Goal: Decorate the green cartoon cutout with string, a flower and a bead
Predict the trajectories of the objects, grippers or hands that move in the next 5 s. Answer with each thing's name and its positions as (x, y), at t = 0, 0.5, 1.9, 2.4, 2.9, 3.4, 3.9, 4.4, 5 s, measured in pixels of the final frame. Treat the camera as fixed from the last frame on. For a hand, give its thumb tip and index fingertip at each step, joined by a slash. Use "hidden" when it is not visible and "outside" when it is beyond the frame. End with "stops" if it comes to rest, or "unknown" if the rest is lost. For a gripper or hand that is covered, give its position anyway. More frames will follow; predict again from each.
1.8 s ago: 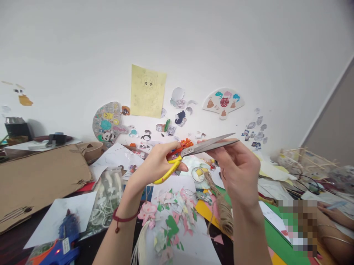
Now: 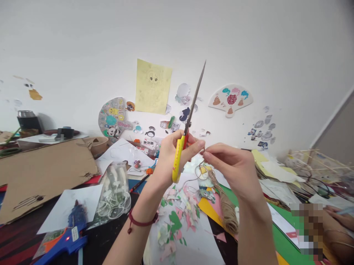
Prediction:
scissors with yellow and red handles: (186, 131) (204, 140) (207, 140) (208, 145) (210, 150) (210, 149) (207, 152) stops
strand of jute twine: (202, 152) (221, 143) (219, 147) (232, 148) (223, 154) (219, 157) (233, 157) stops
left hand: (208, 139)/(194, 147) (220, 150)/(204, 148) (215, 151)/(202, 153) (205, 157)/(200, 147) (211, 159)/(200, 154) (210, 160)/(198, 154) (206, 163)/(191, 158) (204, 163)/(186, 159) (206, 163)/(185, 159)
right hand: (205, 155)/(203, 155) (221, 146)/(222, 144) (237, 139)/(234, 139) (257, 139)/(255, 139) (250, 142)/(253, 140) (257, 141)/(258, 140) (273, 140)/(276, 137) stops

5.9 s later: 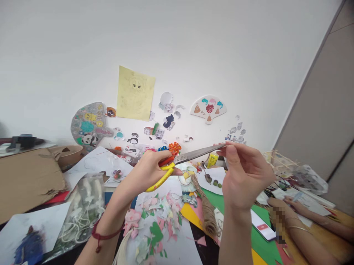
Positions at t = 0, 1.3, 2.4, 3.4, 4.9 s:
scissors with yellow and red handles: (180, 159) (174, 146) (183, 157) (180, 154) (178, 158)
strand of jute twine: (202, 162) (190, 151) (185, 170) (186, 166) (197, 164)
left hand: (182, 169)/(160, 166) (190, 155)/(177, 157) (176, 166)/(172, 160) (172, 162)/(168, 157) (174, 163)/(165, 158)
right hand: (229, 146)/(232, 144) (207, 147)/(204, 144) (193, 156)/(195, 153) (196, 155)/(196, 152) (223, 149)/(221, 150)

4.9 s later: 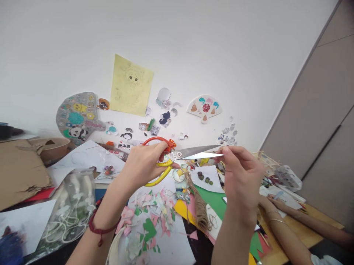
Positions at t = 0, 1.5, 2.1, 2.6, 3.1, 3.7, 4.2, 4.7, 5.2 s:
scissors with yellow and red handles: (177, 155) (180, 157) (180, 157) (175, 146) (182, 155) (180, 156) stops
strand of jute twine: (196, 162) (199, 166) (216, 165) (215, 166) (194, 165) (196, 162) stops
left hand: (173, 160)/(164, 155) (179, 163)/(169, 161) (182, 164)/(167, 164) (175, 157)/(165, 159) (176, 162)/(170, 153) (175, 162)/(167, 157) (179, 163)/(168, 161) (180, 165)/(169, 163) (181, 165)/(165, 165)
right hand: (224, 149)/(222, 149) (228, 148)/(226, 147) (228, 147)/(228, 146) (224, 147)/(224, 148) (221, 147)/(222, 148) (225, 148)/(223, 149) stops

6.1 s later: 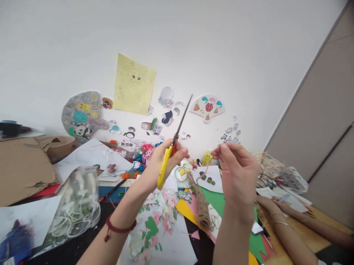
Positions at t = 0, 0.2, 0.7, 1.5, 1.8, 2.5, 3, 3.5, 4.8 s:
scissors with yellow and red handles: (175, 140) (177, 139) (186, 153) (190, 154) (191, 155) (177, 138) (179, 139) (179, 144) (189, 154)
strand of jute twine: (208, 162) (199, 158) (199, 164) (200, 166) (200, 166) (197, 154) (195, 154) (192, 154) (196, 167)
left hand: (188, 148)/(181, 156) (198, 154)/(188, 159) (190, 160)/(178, 152) (193, 160)/(178, 159) (194, 161)/(178, 161) (198, 156)/(184, 161) (197, 162)/(182, 161) (195, 164)/(179, 161) (191, 162)/(181, 153)
right hand: (222, 146)/(221, 146) (213, 147)/(214, 147) (217, 145)/(219, 145) (217, 146)/(216, 146) (218, 145)/(217, 147) (210, 145)/(209, 145) (209, 144)/(210, 144) (210, 143)/(209, 142) (224, 143)/(224, 144)

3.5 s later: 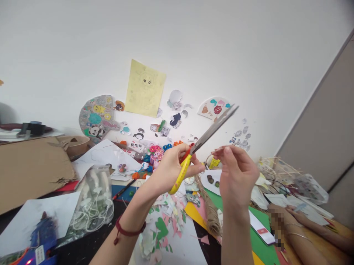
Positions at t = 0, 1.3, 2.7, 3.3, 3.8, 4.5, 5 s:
scissors with yellow and red handles: (195, 148) (204, 157) (206, 160) (207, 161) stops
strand of jute twine: (207, 158) (211, 171) (219, 170) (217, 165) stops
left hand: (211, 168)/(195, 164) (205, 165)/(195, 156) (208, 168)/(198, 164) (209, 169)/(200, 167) (211, 168)/(200, 169) stops
right hand: (226, 148)/(224, 147) (242, 149)/(242, 149) (251, 148)/(248, 149) (248, 146)/(240, 146) (245, 146)/(235, 142) (246, 145)/(236, 142) (248, 147)/(241, 147)

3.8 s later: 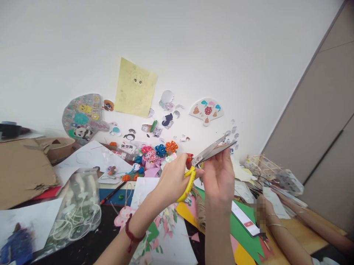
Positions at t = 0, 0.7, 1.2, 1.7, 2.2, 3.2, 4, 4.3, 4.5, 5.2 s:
scissors with yellow and red handles: (196, 161) (197, 161) (197, 162) (186, 152) (181, 148) (176, 146) (163, 138) (177, 146) (187, 151) (204, 173)
strand of jute twine: (202, 166) (202, 167) (203, 166) (206, 152) (197, 151) (194, 158) (205, 157) (207, 160) (209, 160) (221, 159)
left hand: (199, 168)/(188, 169) (201, 169)/(189, 170) (201, 169)/(189, 172) (192, 157)/(186, 172) (196, 159)/(183, 161) (189, 162)/(181, 168) (172, 141)/(169, 155) unknown
right hand: (228, 146)/(220, 142) (230, 145)/(221, 142) (231, 147)/(226, 147) (227, 146)/(225, 148) (207, 146)/(207, 149) (207, 149)/(208, 160) (215, 147)/(217, 159) (220, 145)/(219, 157) (225, 145)/(220, 155) (238, 151)/(235, 160)

